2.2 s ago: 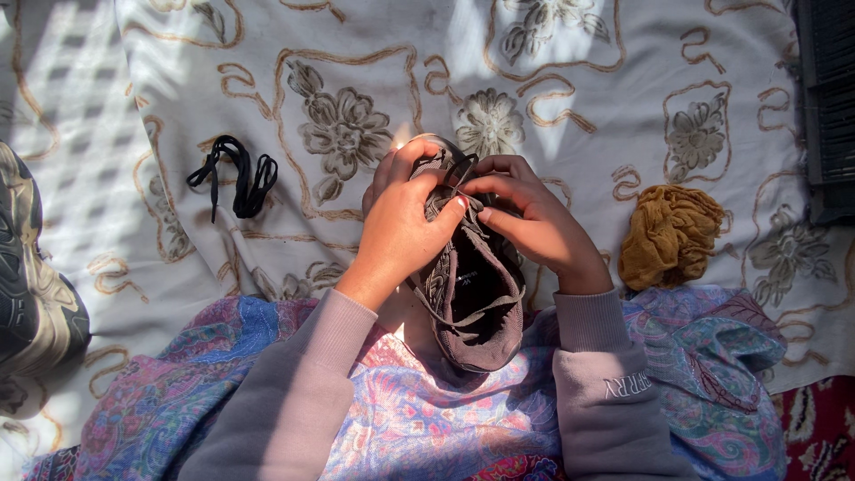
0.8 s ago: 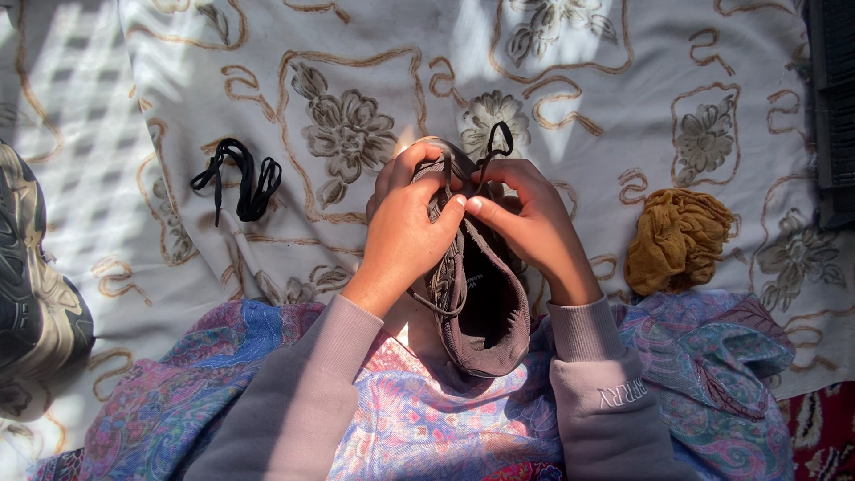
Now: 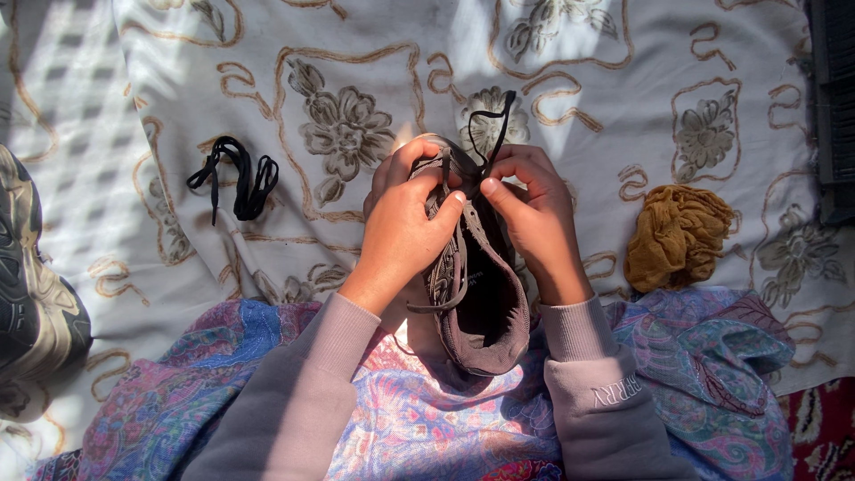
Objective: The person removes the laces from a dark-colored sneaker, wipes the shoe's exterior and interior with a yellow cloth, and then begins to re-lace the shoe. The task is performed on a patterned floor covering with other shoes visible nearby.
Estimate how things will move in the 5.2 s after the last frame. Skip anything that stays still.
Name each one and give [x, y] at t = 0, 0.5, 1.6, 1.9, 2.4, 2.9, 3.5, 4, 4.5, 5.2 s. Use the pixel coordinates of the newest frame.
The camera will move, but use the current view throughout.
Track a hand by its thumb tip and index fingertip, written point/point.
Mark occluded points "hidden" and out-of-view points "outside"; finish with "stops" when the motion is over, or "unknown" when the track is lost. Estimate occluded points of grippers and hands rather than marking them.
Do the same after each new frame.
black shoelace: [481, 158] [488, 154] [496, 170] [500, 172] [560, 155] [509, 138] [509, 151] [512, 151] [516, 138] [526, 139]
left hand: [461, 199]/[451, 187] [459, 200]/[450, 188] [457, 200]/[451, 188] [457, 198]/[451, 188] [455, 197]/[450, 188] [428, 189]/[438, 184] [424, 206]/[415, 187] [414, 192]/[415, 201] [361, 141]/[297, 111] [455, 245]/[451, 193]
right hand: [486, 183]/[491, 180] [499, 173]/[498, 169] [475, 195]/[483, 168] [474, 203]/[476, 192] [585, 138]/[580, 136] [481, 194]/[489, 187] [452, 234]/[447, 210] [510, 193]/[504, 189] [542, 148]/[518, 164] [550, 156]/[541, 189]

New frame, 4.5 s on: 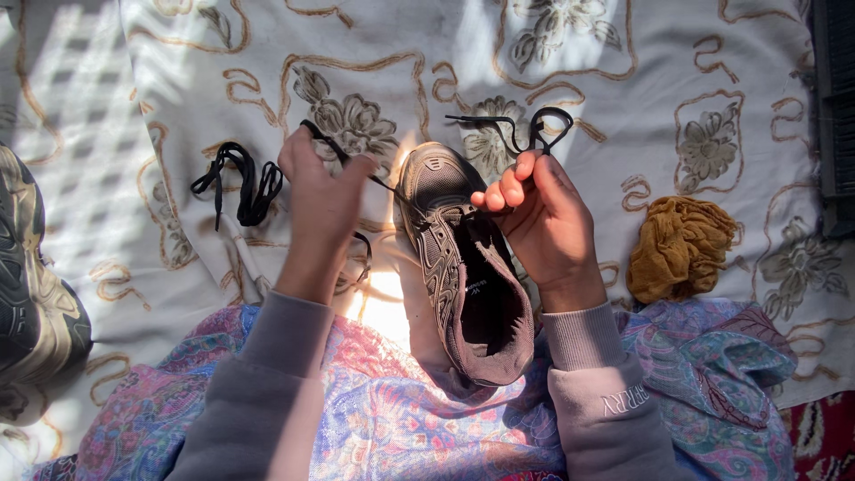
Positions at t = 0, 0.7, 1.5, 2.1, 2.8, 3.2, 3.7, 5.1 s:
black shoelace: [521, 147] [532, 148] [565, 167] [545, 153] [533, 150] [541, 150] [531, 150] [531, 141]
left hand: [369, 149]/[308, 119] [460, 251]/[457, 200] [469, 251]/[454, 195] [475, 259]/[450, 192] [469, 253]/[449, 191] stops
right hand: [547, 157]/[524, 172] [555, 165]/[546, 197] [651, 148]/[632, 169] [466, 226]/[492, 208] [531, 169]/[546, 157] [467, 212]/[477, 205] [492, 194]/[506, 166] [497, 190]/[504, 186]

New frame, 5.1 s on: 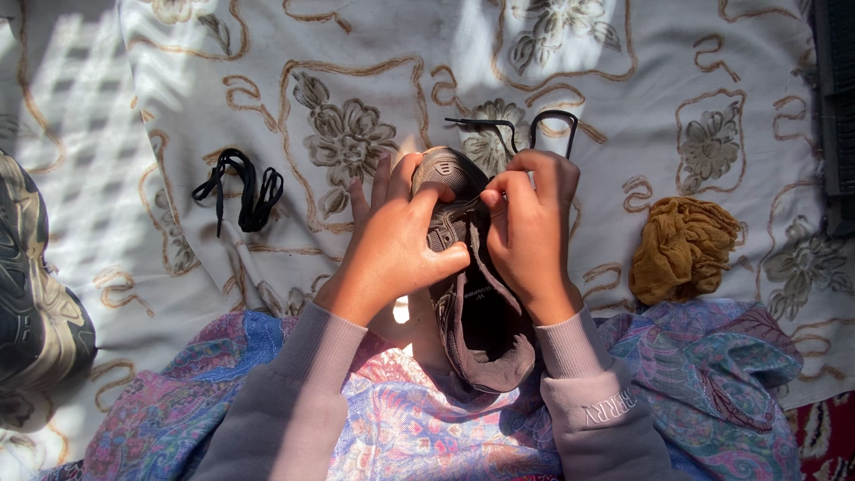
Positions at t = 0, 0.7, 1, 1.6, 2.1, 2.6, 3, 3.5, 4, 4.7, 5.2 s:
dark brown sneaker: [476, 275] [475, 275] [477, 275] [472, 274] [472, 273] [471, 269] [467, 272] [463, 269] [464, 273] [456, 295] [456, 295]
black shoelace: [524, 144] [534, 153] [525, 154] [532, 154] [529, 154] [523, 154] [511, 167] [511, 167] [486, 163] [442, 241] [313, 238]
left hand: [462, 254]/[447, 195] [460, 253]/[443, 194] [463, 254]/[447, 195] [458, 253]/[446, 196] [456, 253]/[443, 197] [452, 248]/[442, 194] [447, 246]/[440, 199] [456, 247]/[426, 193] [451, 247]/[425, 200] [404, 204]/[422, 173] [270, 174]/[306, 198]
right hand: [493, 193]/[500, 189] [460, 227]/[458, 211] [501, 187]/[503, 179] [456, 230]/[468, 204] [488, 205]/[493, 199] [513, 175]/[507, 165] [582, 162]/[608, 117] [494, 219]/[529, 150] [491, 197]/[490, 173] [426, 238]/[420, 216] [342, 178]/[315, 154]

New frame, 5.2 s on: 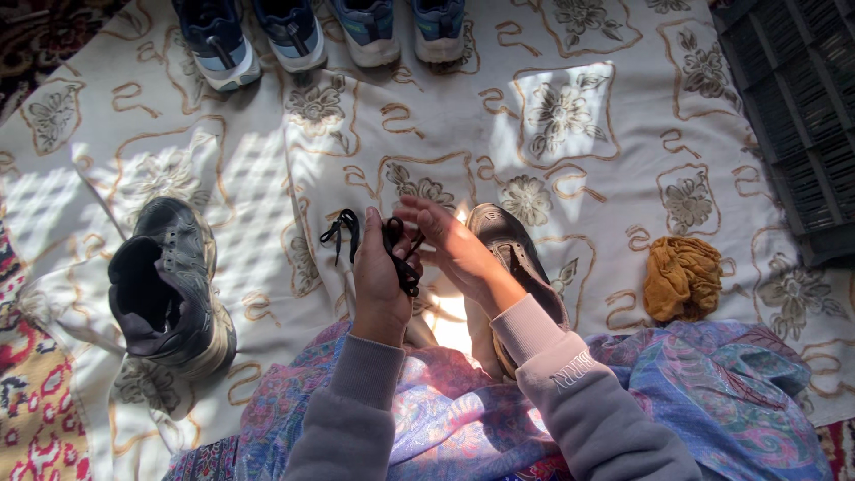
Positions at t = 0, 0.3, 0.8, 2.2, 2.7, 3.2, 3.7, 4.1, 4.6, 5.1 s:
dark brown sneaker: [518, 278] [518, 278] [518, 278] [518, 278] [518, 278] [518, 278] [518, 278] [518, 278] [537, 274] [525, 277]
black shoelace: [402, 254] [384, 261] [371, 199] [374, 180] [386, 178] stops
yellow cloth: [683, 278] [683, 278] [683, 278] [683, 278] [683, 278] [672, 262] [653, 252] [641, 254] [597, 252] [596, 260]
left hand: [368, 216]/[392, 233] [382, 226]/[387, 242] [337, 192]/[365, 177] [358, 189]/[339, 169] [528, 224]/[497, 167] [632, 250]/[623, 210] [660, 242]/[634, 223] [591, 267]/[567, 248] [530, 305]/[527, 297] [530, 276]/[523, 256]
right hand: [424, 211]/[400, 201] [390, 223]/[387, 238] [383, 200]/[366, 190] [395, 197]/[411, 128] [574, 232]/[616, 169] [649, 266]/[685, 228] [682, 227]/[631, 219] [697, 227]/[640, 216] [614, 227]/[580, 223] [606, 236]/[580, 224]

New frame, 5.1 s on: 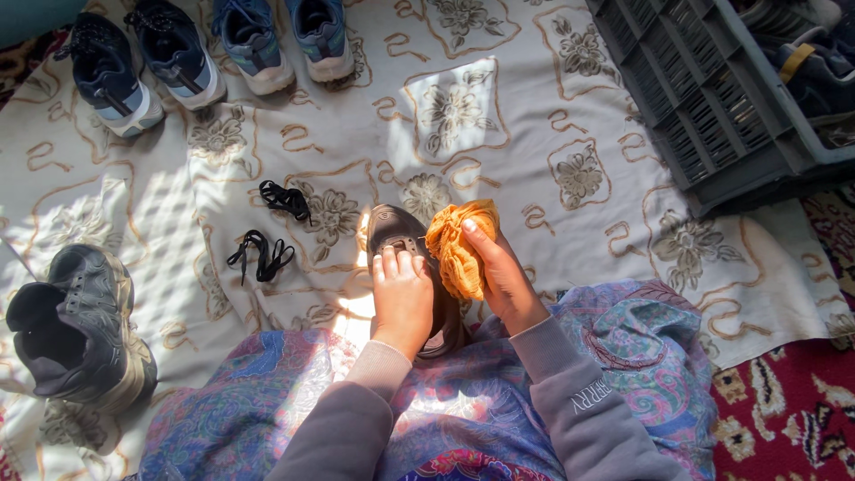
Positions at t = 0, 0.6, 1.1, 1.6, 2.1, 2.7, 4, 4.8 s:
dark brown sneaker: [412, 274] [406, 283] [399, 275] [392, 269] [381, 275] [378, 245] [385, 262] [390, 264]
yellow cloth: [461, 247] [450, 264] [446, 258] [441, 266] [440, 268] [444, 267] [439, 277] [436, 285]
left hand: [423, 273]/[415, 255] [358, 203]/[339, 185] [423, 301]/[410, 282] [343, 254]/[379, 235] [359, 252]/[379, 241] [395, 257]/[386, 231] [379, 242]/[398, 241] [362, 252]/[362, 244]
right hand: [468, 223]/[453, 215] [441, 251]/[431, 237] [441, 245]/[433, 236] [433, 256]/[425, 243] [427, 262]/[421, 245] [430, 262]/[432, 238] [420, 272]/[435, 248] [421, 290]/[420, 256]

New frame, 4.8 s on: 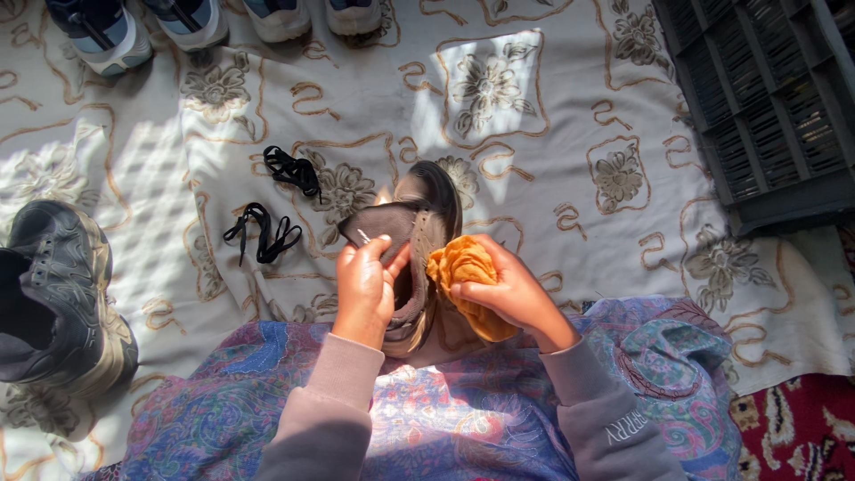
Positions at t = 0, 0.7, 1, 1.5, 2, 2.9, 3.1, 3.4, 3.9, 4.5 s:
dark brown sneaker: [415, 251] [423, 259] [419, 259] [414, 264] [417, 264] [421, 266] [425, 266] [425, 256] [424, 268] [428, 266]
yellow cloth: [468, 281] [456, 228] [448, 247] [444, 242] [448, 256] [455, 238] [446, 259] [433, 296] [481, 237] [478, 231]
left hand: [386, 235]/[385, 225] [406, 249]/[430, 237] [396, 246]/[428, 230] [406, 251]/[446, 240] [379, 245]/[446, 230] [415, 247]/[452, 237] [405, 248]/[439, 235] [392, 242]/[433, 247] [419, 254]/[440, 250] [415, 253]/[427, 244]
right hand: [453, 286]/[452, 247] [444, 243]/[453, 200] [434, 264]/[441, 219] [435, 260]/[435, 219] [438, 276]/[439, 233] [438, 260]/[456, 198] [433, 280]/[434, 231] [432, 319]/[415, 271] [481, 239]/[484, 202] [475, 241]/[484, 200]

